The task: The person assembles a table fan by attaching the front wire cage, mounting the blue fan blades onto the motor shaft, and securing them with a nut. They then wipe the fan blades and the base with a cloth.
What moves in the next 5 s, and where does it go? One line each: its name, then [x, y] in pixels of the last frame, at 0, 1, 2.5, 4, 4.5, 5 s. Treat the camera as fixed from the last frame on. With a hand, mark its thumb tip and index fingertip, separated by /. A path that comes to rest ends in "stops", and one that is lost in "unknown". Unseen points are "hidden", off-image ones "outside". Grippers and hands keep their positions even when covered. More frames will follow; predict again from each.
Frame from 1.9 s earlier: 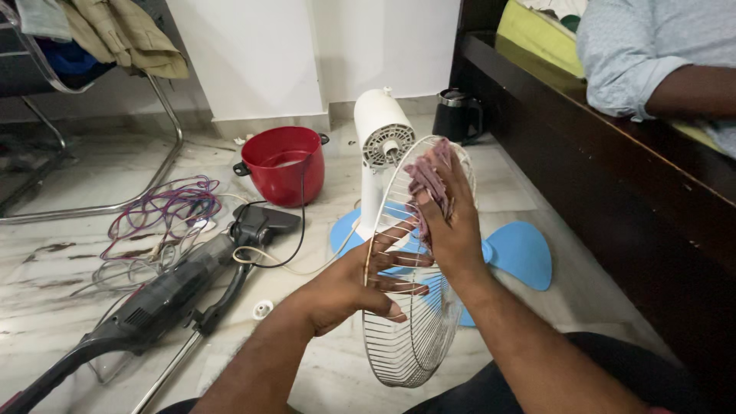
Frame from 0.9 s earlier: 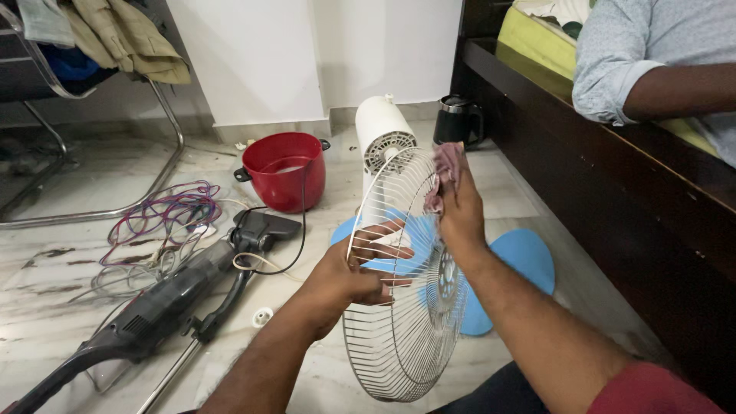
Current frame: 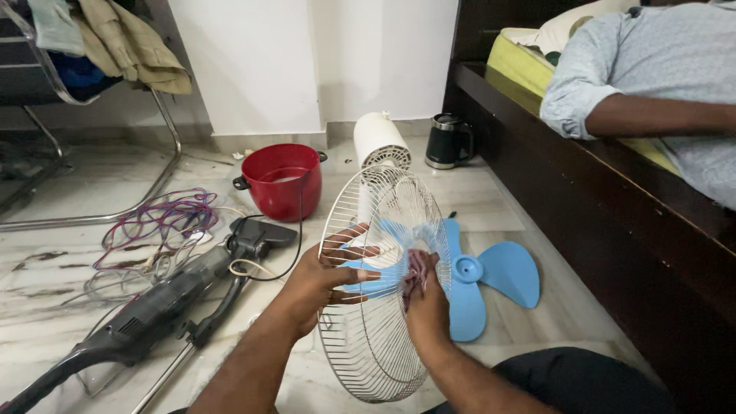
white wire fan cage: [385, 283] [382, 277] [339, 222] [382, 159] [380, 154] [379, 153]
mauve cleaning cloth: [419, 271] [464, 261] [539, 94] [499, 144] [503, 177] [504, 266]
left hand: [365, 277]/[364, 229] [328, 299]/[322, 222] [387, 97]/[335, 44] [295, 151]/[300, 149] stops
right hand: [419, 281]/[431, 250] [476, 252]/[463, 239] [536, 116]/[543, 81] [477, 139]/[491, 126] [493, 166]/[499, 160] [490, 262]/[490, 257]

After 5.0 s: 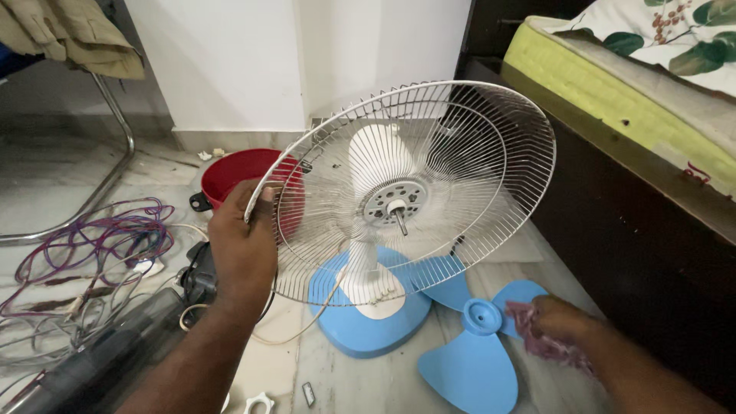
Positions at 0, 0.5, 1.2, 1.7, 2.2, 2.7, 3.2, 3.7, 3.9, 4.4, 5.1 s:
white wire fan cage: [397, 198] [395, 198] [385, 234] [232, 184] [221, 178] [203, 156] [160, 140] [179, 145] [214, 149] [239, 156] [233, 159]
mauve cleaning cloth: [541, 334] [551, 371] [522, 265] [388, 159] [380, 147] [382, 149] [373, 198] [379, 134] [389, 134] [406, 222] [371, 266]
left hand: [271, 190]/[279, 186] [270, 196]/[279, 193] [233, 202]/[240, 193] [78, 226]/[96, 231] [79, 252]/[94, 265] [119, 274]/[144, 267] [138, 278]/[160, 261] [132, 277]/[155, 262] [133, 272]/[160, 261] [132, 260]/[161, 250] [129, 267]/[156, 257]
right hand: [523, 328]/[519, 318] [533, 353]/[522, 348] [534, 246]/[526, 244] [391, 130]/[373, 141] [379, 157]/[375, 135] [383, 172]/[378, 146] [390, 227]/[381, 207] [370, 169]/[356, 163] [391, 145]/[390, 120] [420, 209]/[406, 206] [378, 280]/[378, 262]

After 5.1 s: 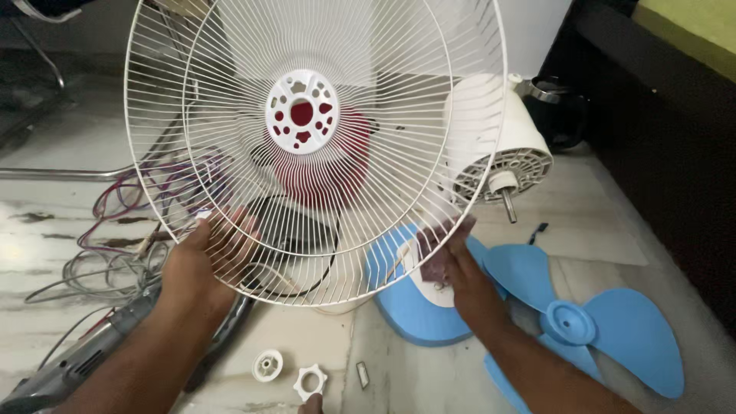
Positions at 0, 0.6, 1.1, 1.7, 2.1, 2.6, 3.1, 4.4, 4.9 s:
white wire fan cage: [306, 113] [338, 135] [304, 117] [312, 127] [390, 133] [492, 120] [463, 83] [444, 83] [443, 59]
mauve cleaning cloth: [442, 247] [397, 298] [425, 302] [468, 283] [449, 260] [435, 276] [376, 274] [457, 243] [443, 260]
left hand: [198, 222]/[223, 214] [198, 210]/[230, 204] [188, 224]/[218, 214] [184, 222]/[217, 214] [230, 201]/[259, 198] [294, 153]/[315, 150] [287, 134]/[322, 124] [274, 127]/[310, 120] [264, 128]/[302, 118]
right hand: [449, 264]/[450, 243] [387, 315]/[375, 291] [436, 321]/[418, 297] [466, 291]/[462, 269] [445, 259]/[442, 238] [426, 269]/[421, 246] [375, 289]/[367, 270] [449, 235]/[443, 221] [436, 274]/[442, 261]

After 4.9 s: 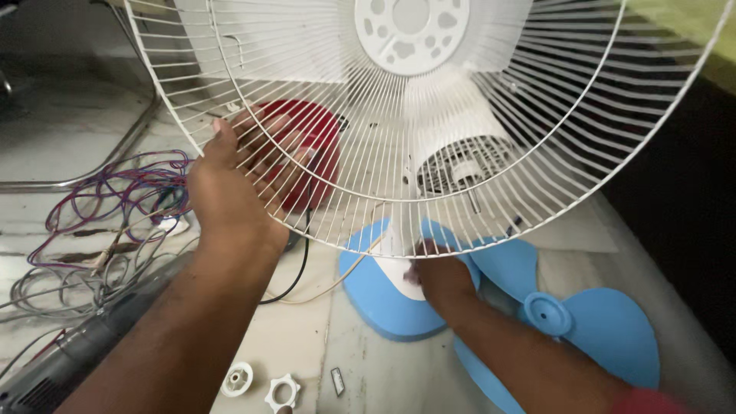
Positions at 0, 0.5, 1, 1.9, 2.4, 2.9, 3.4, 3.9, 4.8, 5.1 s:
white wire fan cage: [412, 46] outside outside [508, 154] [487, 180] [504, 167] [492, 165] [501, 159] stops
mauve cleaning cloth: [421, 262] [562, 153] [464, 352] [445, 391] stops
white star-shaped lock nut: [282, 392] [282, 392] [282, 392] [282, 392] [282, 392] [282, 392] [282, 392] [313, 399] [500, 240] [508, 225]
left hand: [214, 121]/[259, 111] [147, 114]/[196, 103] [133, 116]/[174, 112] [310, 169]/[328, 165] [323, 176]/[331, 162] [326, 154]/[334, 146] [319, 149]/[333, 138] [324, 149]/[334, 137] [328, 146]/[339, 135] [324, 153]/[336, 138]
right hand: [414, 277]/[420, 264] [540, 185]/[533, 159] [466, 335]/[452, 344] [532, 285]/[521, 294] [521, 282]/[510, 287] [483, 300]/[475, 301] [340, 383]/[330, 367] [324, 410]/[316, 389] [480, 258]/[508, 227] [479, 239]/[517, 210]

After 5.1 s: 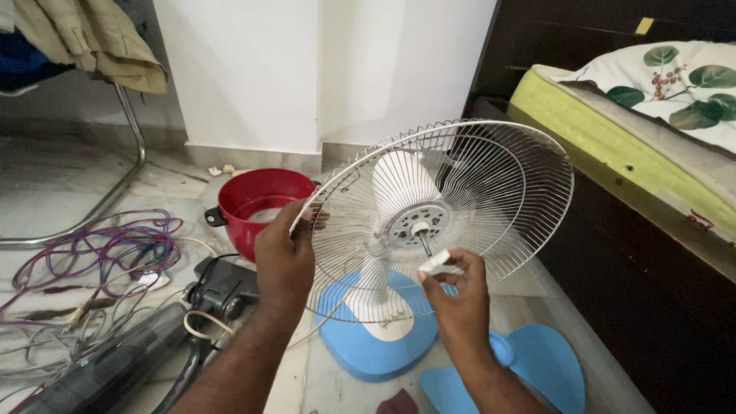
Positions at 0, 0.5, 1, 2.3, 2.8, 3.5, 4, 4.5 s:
white star-shaped lock nut: [435, 263] [424, 228] [421, 225] [422, 229] [421, 226] [423, 227] stops
right hand: [421, 276]/[446, 254] [407, 245]/[439, 224] [407, 232]/[435, 233] [416, 250]/[439, 227] [410, 253]/[437, 220] [424, 221]/[403, 251] [420, 229]/[442, 228] [414, 230]/[401, 258]

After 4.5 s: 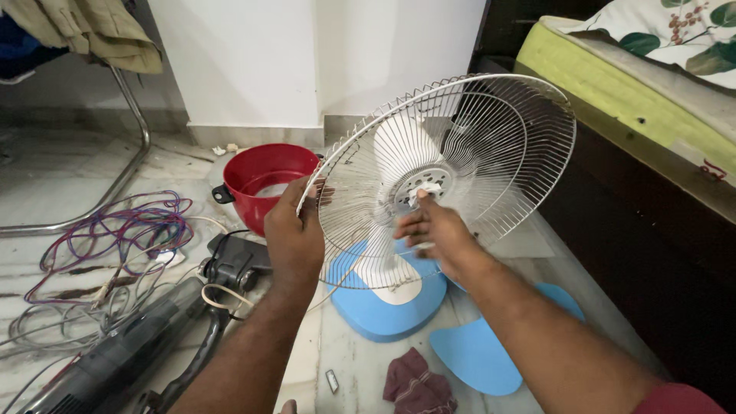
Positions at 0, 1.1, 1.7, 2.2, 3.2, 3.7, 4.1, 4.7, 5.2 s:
right hand: [418, 193]/[406, 222] [407, 207]/[441, 187] [408, 205]/[442, 197] [437, 186]/[424, 212] [409, 202]/[443, 187] [416, 194]/[444, 189] [438, 186]/[425, 204] [418, 188]/[434, 196] [412, 190]/[435, 201]

